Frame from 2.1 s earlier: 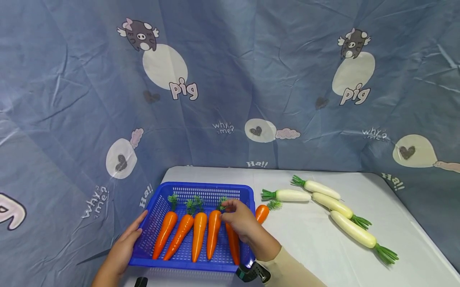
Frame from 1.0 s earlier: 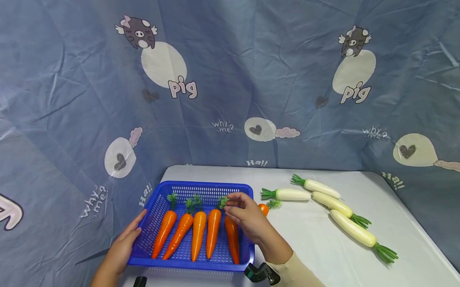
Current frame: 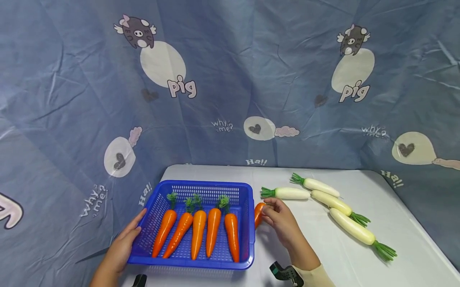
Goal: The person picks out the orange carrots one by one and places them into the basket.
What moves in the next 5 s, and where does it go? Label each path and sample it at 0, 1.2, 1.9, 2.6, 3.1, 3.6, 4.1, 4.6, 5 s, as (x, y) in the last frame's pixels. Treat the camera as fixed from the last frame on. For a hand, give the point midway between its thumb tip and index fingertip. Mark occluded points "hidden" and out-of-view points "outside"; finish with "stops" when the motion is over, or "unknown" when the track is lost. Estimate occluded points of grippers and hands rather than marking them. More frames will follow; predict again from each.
right hand: (257, 205) (268, 206) (265, 203) (260, 204) (258, 204) (254, 204) (254, 206) (256, 206) (259, 206)

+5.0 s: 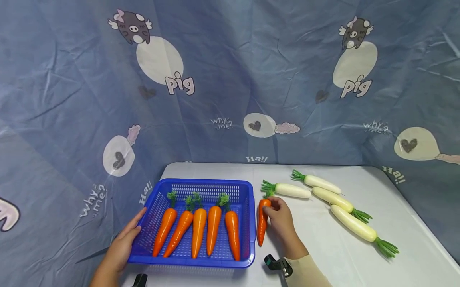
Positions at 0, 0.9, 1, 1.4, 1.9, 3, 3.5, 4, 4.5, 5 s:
right hand: (260, 203) (264, 203) (264, 203) (264, 203) (265, 202) (267, 203) (269, 200) (268, 197) (266, 195) (262, 195)

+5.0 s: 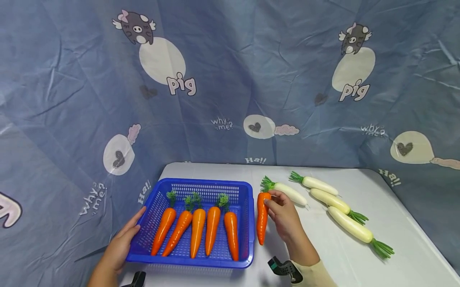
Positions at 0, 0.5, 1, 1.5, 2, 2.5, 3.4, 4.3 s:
orange carrot with green top: (262, 215) (257, 216) (252, 217) (246, 216) (245, 216) (245, 217) (236, 227) (236, 227)
right hand: (261, 196) (254, 195) (249, 196) (244, 195) (242, 195) (241, 197) (242, 197) (249, 201)

